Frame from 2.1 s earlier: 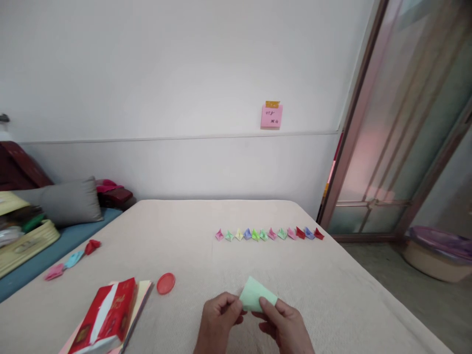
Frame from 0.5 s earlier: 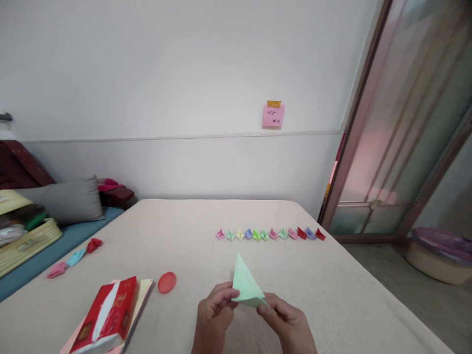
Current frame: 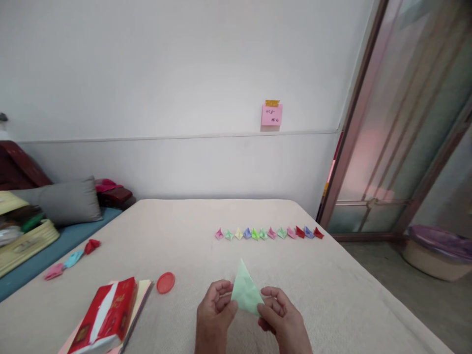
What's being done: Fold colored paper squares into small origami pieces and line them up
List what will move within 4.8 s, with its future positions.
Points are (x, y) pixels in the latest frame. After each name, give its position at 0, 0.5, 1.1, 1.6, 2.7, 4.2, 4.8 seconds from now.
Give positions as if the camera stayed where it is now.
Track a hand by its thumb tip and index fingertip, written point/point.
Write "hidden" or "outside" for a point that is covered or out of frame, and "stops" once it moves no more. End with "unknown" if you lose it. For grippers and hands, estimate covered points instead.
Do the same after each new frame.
light green folded paper: (246, 291) (252, 306) (250, 310) (242, 331) (263, 304) (239, 299) (233, 294)
left hand: (238, 299)/(232, 287) (246, 314)/(247, 301) (249, 315)/(246, 323) (239, 297)/(235, 314) (239, 315)/(250, 302) (241, 302)/(245, 306) (239, 300)/(239, 300)
right hand: (258, 300)/(262, 296) (255, 305)/(252, 306) (254, 310)/(257, 321) (250, 324)/(254, 334) (264, 297)/(271, 312) unknown

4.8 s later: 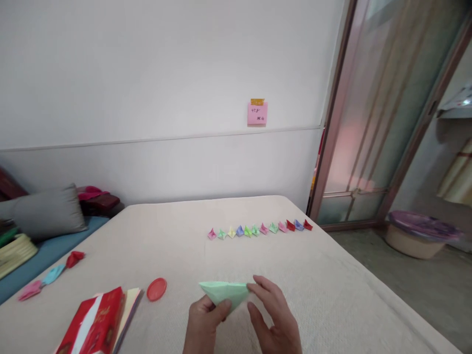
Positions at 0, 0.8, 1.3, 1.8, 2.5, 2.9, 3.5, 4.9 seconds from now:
light green folded paper: (225, 293) (226, 310) (230, 310) (229, 308) (231, 311) (224, 305) (222, 299) (231, 305)
left hand: (231, 298)/(231, 298) (233, 317)/(234, 321) (232, 318)/(234, 320) (231, 314)/(234, 313) (232, 317)/(234, 323) (227, 311)/(229, 315) (224, 301)/(226, 314) (232, 306)/(235, 304)
right hand: (255, 303)/(248, 287) (249, 314)/(243, 314) (247, 324)/(235, 306) (246, 323)/(236, 304) (242, 305)/(243, 301) (241, 303)/(240, 300) (253, 298)/(256, 284) (244, 319)/(234, 307)

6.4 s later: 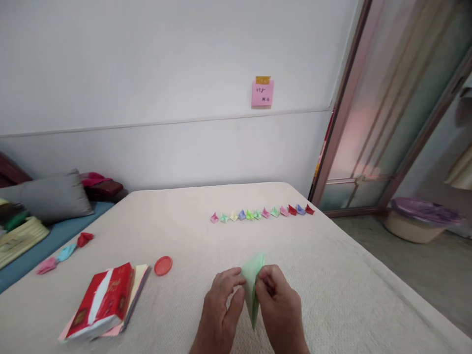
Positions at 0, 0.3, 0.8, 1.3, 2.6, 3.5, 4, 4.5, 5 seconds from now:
light green folded paper: (252, 285) (247, 296) (244, 300) (236, 288) (237, 289) (239, 297) (241, 289) (242, 284) (242, 283)
left hand: (240, 291)/(247, 283) (232, 298)/(246, 280) (227, 299)/(241, 296) (224, 287)/(220, 289) (231, 287)/(235, 277) (234, 290)/(238, 284) (235, 290)/(239, 286) (226, 290)/(236, 295) (227, 290)/(237, 299)
right hand: (259, 280)/(260, 287) (251, 283)/(242, 289) (251, 292)/(243, 301) (248, 298)/(252, 303) (245, 288)/(240, 272) (244, 291)/(239, 292) (248, 291)/(242, 288) (254, 293)/(244, 290) (252, 278)/(254, 275)

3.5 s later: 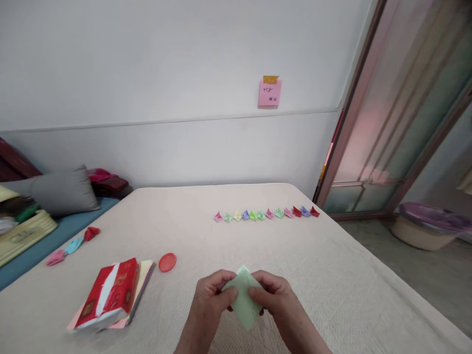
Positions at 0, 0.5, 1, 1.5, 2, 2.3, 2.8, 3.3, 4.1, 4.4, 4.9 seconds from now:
light green folded paper: (244, 296) (247, 288) (248, 283) (248, 283) (249, 285) (253, 286) (253, 281) (250, 283) (245, 282) (238, 278) (238, 279)
left hand: (239, 289)/(244, 283) (240, 289)/(244, 285) (232, 289)/(242, 294) (232, 289)/(243, 299) (232, 291)/(243, 302) (235, 294)/(246, 304) (244, 281)/(244, 283) (246, 281)/(242, 300) (240, 279)/(239, 294) (232, 273)/(232, 288) (231, 273)/(230, 288)
right hand: (249, 291)/(245, 291) (254, 291)/(248, 287) (260, 293)/(250, 290) (258, 278)/(260, 275) (254, 287)/(257, 279) (252, 291)/(254, 280) (253, 284)/(255, 276) (248, 287)/(249, 277) (246, 290)/(247, 284) (250, 280)/(252, 288) (251, 277)/(252, 294)

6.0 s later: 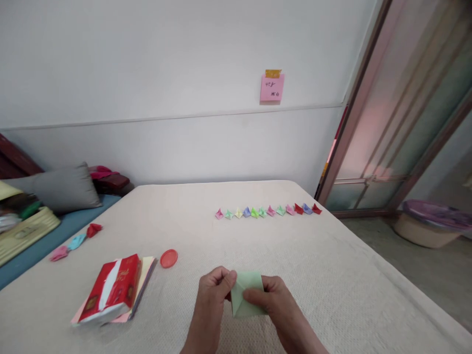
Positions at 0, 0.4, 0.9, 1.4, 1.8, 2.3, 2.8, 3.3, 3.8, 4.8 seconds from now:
light green folded paper: (247, 293) (251, 282) (248, 307) (249, 287) (249, 284) (247, 281) (247, 285) (249, 290) (249, 287) (249, 291)
left hand: (237, 271)/(236, 289) (241, 276)/(241, 288) (244, 283)/(238, 292) (244, 283)/(246, 277) (238, 275)/(242, 265) (240, 290)/(243, 272) (242, 279)/(242, 294) (234, 287)/(244, 290) (243, 286)/(240, 279) (245, 285)/(242, 282)
right hand: (246, 292)/(245, 298) (249, 285)/(249, 290) (253, 286)/(260, 296) (261, 276)/(270, 290) (260, 276)/(260, 275) (259, 284)/(253, 272) (254, 279)/(254, 287) (263, 288)/(258, 291) (257, 280)/(261, 277) (251, 286)/(251, 297)

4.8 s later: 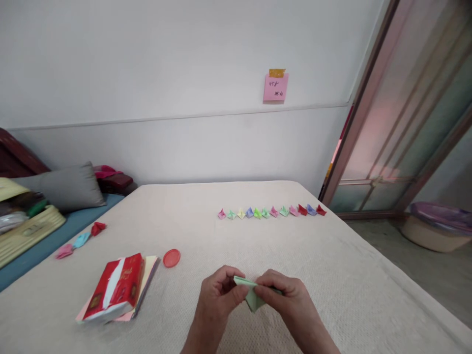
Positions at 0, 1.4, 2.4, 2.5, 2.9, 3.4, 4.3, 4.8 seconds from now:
light green folded paper: (252, 293) (250, 293) (246, 284) (244, 281) (249, 310) (251, 294) (246, 309) (251, 291)
left hand: (249, 286)/(245, 283) (248, 282)/(247, 290) (244, 280)/(243, 286) (241, 278)/(241, 284) (249, 300)/(249, 302) (250, 283)/(247, 296) (249, 287)/(239, 297) (245, 278)/(244, 295)
right hand: (255, 288)/(255, 299) (252, 287)/(254, 298) (261, 274)/(260, 288) (262, 271)/(257, 283) (255, 299)/(260, 309) (255, 282)/(261, 298) (250, 299)/(261, 310) (255, 283)/(265, 298)

